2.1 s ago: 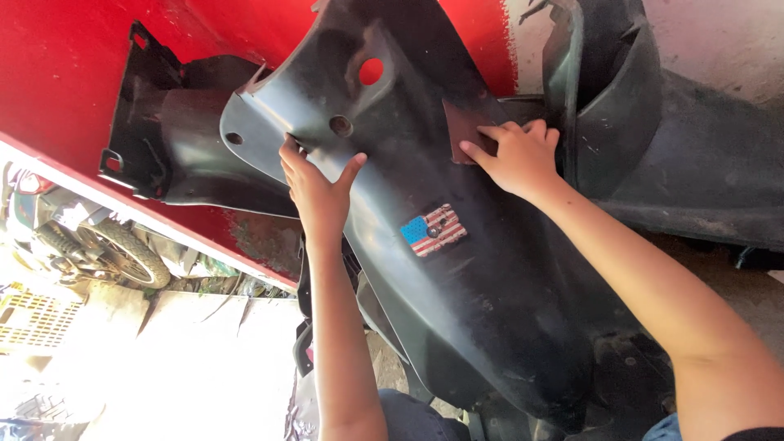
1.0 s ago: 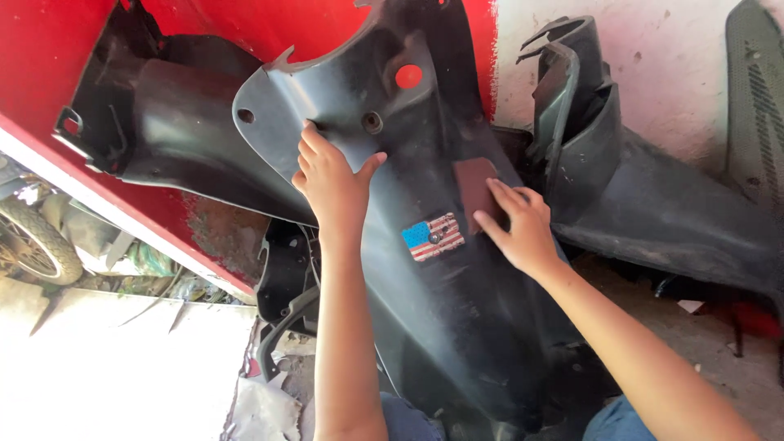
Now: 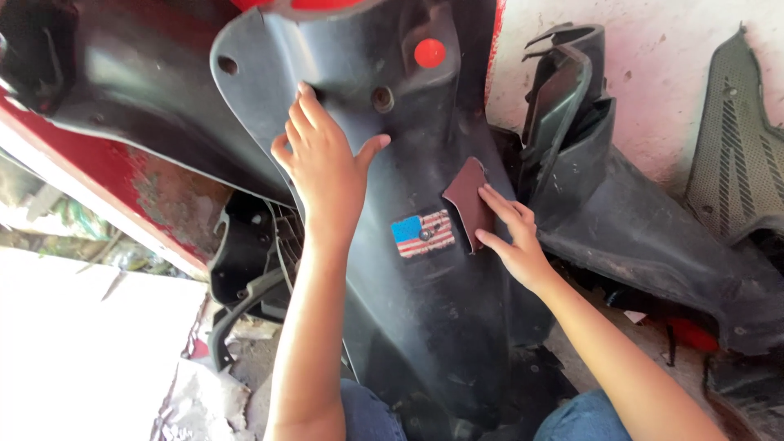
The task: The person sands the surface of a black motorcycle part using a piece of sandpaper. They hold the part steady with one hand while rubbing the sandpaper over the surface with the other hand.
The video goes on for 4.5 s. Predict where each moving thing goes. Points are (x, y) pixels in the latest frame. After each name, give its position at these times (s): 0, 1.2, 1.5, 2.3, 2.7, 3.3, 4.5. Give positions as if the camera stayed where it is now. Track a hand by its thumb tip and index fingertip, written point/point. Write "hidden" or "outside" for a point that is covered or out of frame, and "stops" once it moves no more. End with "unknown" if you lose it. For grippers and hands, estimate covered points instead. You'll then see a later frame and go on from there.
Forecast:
reddish-brown sandpaper: (470, 203) (474, 174) (476, 173) (472, 182) (470, 180) (470, 192) (481, 202)
black motorcycle panel with flag sticker: (414, 196) (413, 198) (413, 194) (406, 197) (408, 196) (427, 192) (430, 189)
left hand: (386, 140)/(296, 85) (384, 139)/(298, 83) (384, 136)/(297, 80) (386, 136)/(296, 82) (388, 135)/(296, 82) (399, 137)/(317, 79) (392, 142)/(321, 86)
right hand: (480, 232)/(486, 191) (468, 192)/(480, 167) (468, 197)/(480, 170) (460, 209)/(475, 179) (458, 216)/(473, 181) (476, 229)/(488, 191) (478, 238)/(495, 205)

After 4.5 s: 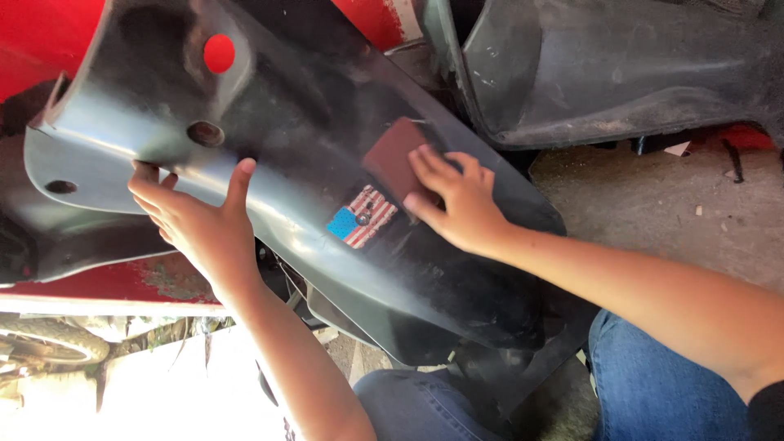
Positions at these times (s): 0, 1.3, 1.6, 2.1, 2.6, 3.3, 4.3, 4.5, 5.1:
reddish-brown sandpaper: (399, 159) (403, 114) (411, 129) (382, 160) (425, 153) (426, 163) (427, 168) (418, 176) (414, 168)
left hand: (258, 167)/(146, 164) (257, 169)/(145, 161) (253, 165)/(139, 163) (254, 164)/(134, 163) (251, 167)/(132, 160) stops
right hand: (414, 198)/(418, 151) (397, 150)/(403, 112) (402, 168)/(413, 124) (403, 184)/(403, 144) (429, 183)/(430, 147) (421, 203)/(438, 154) (433, 199)/(434, 160) (424, 211)/(437, 163) (420, 203)/(427, 157)

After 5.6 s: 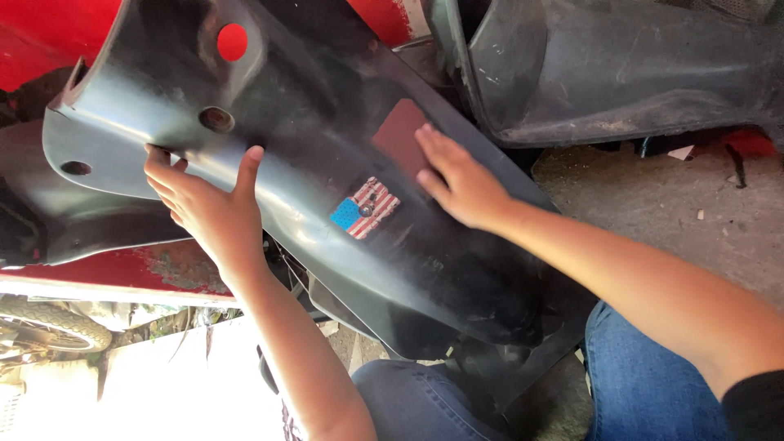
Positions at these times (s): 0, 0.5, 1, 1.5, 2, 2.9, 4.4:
reddish-brown sandpaper: (405, 140) (407, 139) (377, 136) (390, 115) (415, 137) (403, 158) (444, 165)
right hand: (421, 179)/(424, 132) (419, 175)/(423, 132) (401, 158)/(399, 120) (400, 132)/(400, 104) (432, 155)/(426, 124) (415, 199)/(425, 146) (441, 214)/(455, 159)

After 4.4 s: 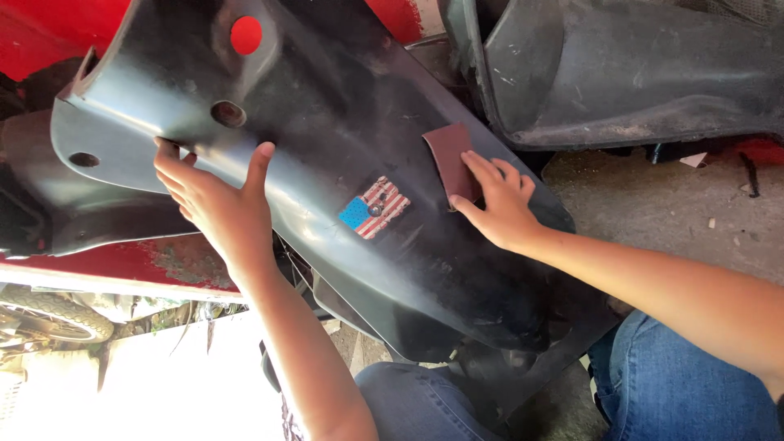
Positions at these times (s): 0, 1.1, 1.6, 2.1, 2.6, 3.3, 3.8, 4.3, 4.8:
reddish-brown sandpaper: (452, 164) (453, 167) (427, 172) (420, 154) (410, 156) (396, 129) (425, 133) (432, 167) (446, 163)
right hand: (447, 213)/(463, 159) (448, 208)/(467, 162) (434, 209)/(447, 160) (437, 172)/(440, 141) (424, 178)/(434, 146) (416, 147)/(423, 115) (437, 157)/(444, 128) (446, 198)/(454, 161) (457, 197)/(461, 164)

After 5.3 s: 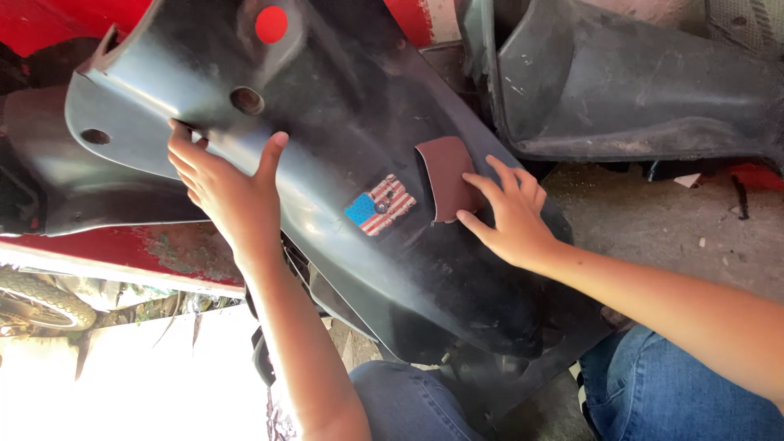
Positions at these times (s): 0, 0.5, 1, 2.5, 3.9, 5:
reddish-brown sandpaper: (450, 178) (464, 166) (449, 172) (426, 123) (457, 155) (469, 148)
right hand: (463, 215)/(470, 176) (475, 202)/(476, 169) (450, 208)/(469, 166) (429, 166)/(436, 123) (478, 149)/(476, 147) (481, 151)/(507, 104)

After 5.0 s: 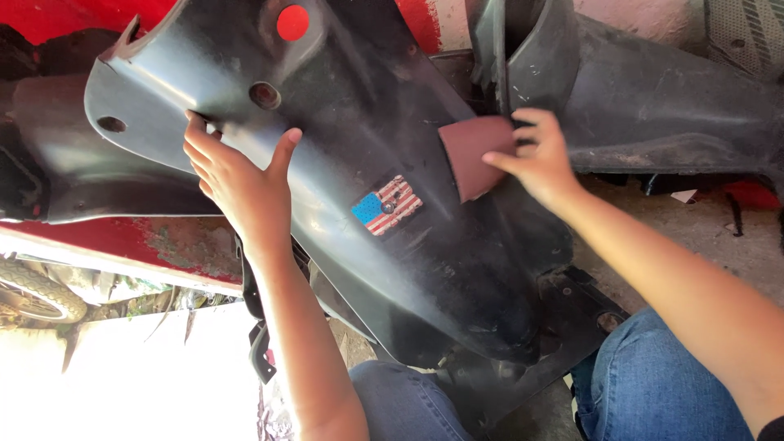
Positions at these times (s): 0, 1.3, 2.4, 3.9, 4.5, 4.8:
reddish-brown sandpaper: (478, 156) (498, 135) (518, 165) (516, 170) (529, 190) (521, 182)
left hand: (304, 130)/(193, 115) (300, 135)/(188, 116) (300, 139)/(190, 121) (304, 146)/(199, 116) stops
right hand: (490, 160)/(517, 115) (492, 174)/(483, 140) (506, 197)/(497, 167) (504, 198)/(496, 163) (523, 221)/(511, 189) (514, 212)/(506, 178)

